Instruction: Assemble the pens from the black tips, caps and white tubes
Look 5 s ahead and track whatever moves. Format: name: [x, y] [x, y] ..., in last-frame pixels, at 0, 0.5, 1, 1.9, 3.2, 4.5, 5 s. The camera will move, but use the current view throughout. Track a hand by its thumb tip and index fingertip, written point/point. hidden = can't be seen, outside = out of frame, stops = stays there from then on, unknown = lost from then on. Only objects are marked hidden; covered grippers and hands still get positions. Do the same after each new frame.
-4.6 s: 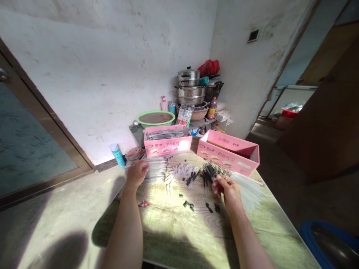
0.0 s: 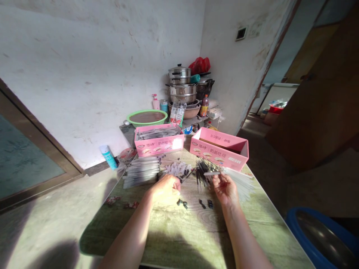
white pen tube: [215, 173] [203, 175] [201, 176] [201, 176] [201, 176] [206, 175] [209, 184]
black pen tip: hidden [188, 177] [188, 179] [188, 178] [188, 177] [192, 179] [207, 196]
left hand: [178, 194]/[179, 193] [191, 180]/[187, 179] [192, 181]/[187, 180] [193, 182]/[187, 179] [190, 174]/[187, 184] [179, 167]/[180, 172] [167, 187]/[168, 185]
right hand: [219, 173]/[223, 173] [211, 172]/[213, 174] [210, 173]/[210, 175] [208, 173]/[210, 176] [208, 172]/[210, 176] [211, 172]/[213, 176] [211, 171]/[211, 175]

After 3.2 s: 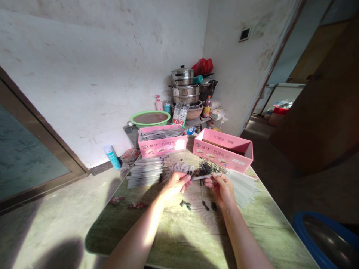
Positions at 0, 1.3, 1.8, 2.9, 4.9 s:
white pen tube: [205, 177] [209, 177] [213, 186] [192, 186] [147, 167]
black pen tip: [191, 178] [196, 180] [210, 198] hidden hidden
left hand: [193, 176]/[190, 185] [182, 168]/[183, 173] [170, 188]/[171, 186] [188, 182]/[188, 181] [139, 168]/[141, 165]
right hand: [212, 173]/[213, 177] [215, 173]/[216, 177] [215, 172]/[215, 176] [194, 189]/[195, 191] [231, 173]/[229, 178]

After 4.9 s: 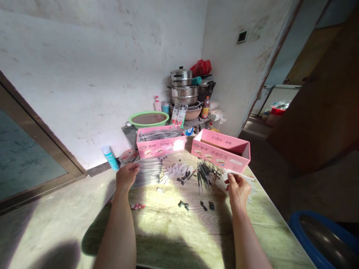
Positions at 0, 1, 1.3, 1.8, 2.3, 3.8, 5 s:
white pen tube: [229, 185] [216, 190] [214, 184] [219, 175] [217, 175] [207, 177] [202, 177]
left hand: [137, 168]/[139, 166] [186, 180]/[187, 182] [185, 183]/[186, 185] [180, 178]/[181, 181] [182, 181]/[184, 183] [189, 177]/[188, 178] [192, 179]/[188, 179]
right hand: [229, 173]/[227, 178] [217, 174]/[218, 180] [217, 172]/[219, 179] [226, 171]/[229, 176] [226, 171]/[230, 177] [213, 175]/[214, 175] [209, 175]/[210, 176]

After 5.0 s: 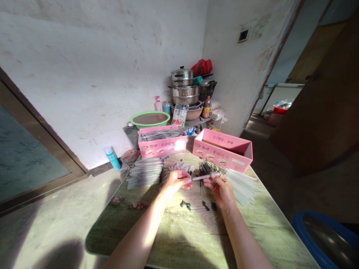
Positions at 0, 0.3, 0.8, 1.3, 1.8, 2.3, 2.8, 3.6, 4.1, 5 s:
white pen tube: [204, 177] [203, 177] [203, 177] [203, 177] [203, 177] [203, 177] [203, 178] [215, 188] [206, 185] [193, 187]
black pen tip: [191, 179] [190, 179] [190, 178] [190, 178] hidden hidden hidden [215, 201] [214, 201] hidden
left hand: [194, 179]/[190, 179] [194, 178]/[189, 179] [192, 173]/[189, 183] [193, 175]/[189, 184] [195, 179]/[189, 182] [194, 178]/[188, 183] [195, 180]/[191, 185] [168, 183]/[171, 180] [172, 180]/[176, 178] [190, 182]/[189, 182]
right hand: [211, 175]/[212, 176] [210, 175]/[212, 177] [210, 175]/[212, 177] [211, 174]/[213, 177] [210, 174]/[213, 177] [211, 175]/[212, 177] [209, 175]/[211, 178] [214, 172]/[213, 175] [204, 177]/[203, 180] [195, 189]/[193, 189]

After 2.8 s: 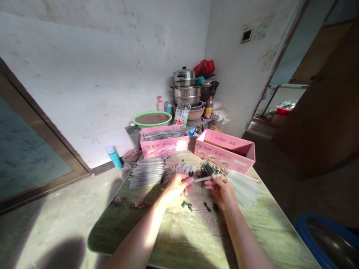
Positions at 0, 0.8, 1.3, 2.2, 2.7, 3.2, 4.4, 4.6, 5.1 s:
white pen tube: [205, 179] [216, 189] [208, 185] [195, 187] [197, 190] hidden hidden hidden hidden
white pen tube: hidden hidden hidden hidden hidden hidden [224, 191] [219, 188] [218, 185]
left hand: [197, 181]/[192, 186] [170, 183]/[173, 180] [174, 181]/[178, 178] [192, 183]/[191, 182] [193, 187]/[191, 185] unknown
right hand: [211, 176]/[213, 179] [216, 173]/[214, 176] [206, 178]/[205, 181] [197, 189]/[195, 189] [197, 188]/[196, 190] [220, 173]/[220, 179] [223, 176]/[225, 182] [220, 175]/[222, 181] [221, 175]/[223, 179]

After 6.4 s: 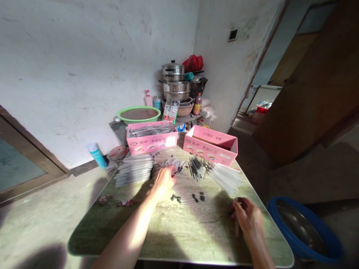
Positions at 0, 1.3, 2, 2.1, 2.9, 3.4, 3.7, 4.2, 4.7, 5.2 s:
white pen tube: [237, 223] hidden [209, 171] [209, 171] [198, 172] [203, 172] [201, 172] [194, 172] stops
thin pen refill: hidden [178, 166] [187, 175] [187, 175] hidden hidden hidden hidden hidden hidden
left hand: [172, 178]/[178, 173] [176, 175]/[176, 173] [177, 182]/[180, 181] [177, 182]/[179, 181] [172, 168]/[174, 165] [175, 176]/[176, 178] [175, 178]/[176, 180] [179, 169]/[177, 170] [181, 173]/[178, 172] [183, 174]/[179, 173]

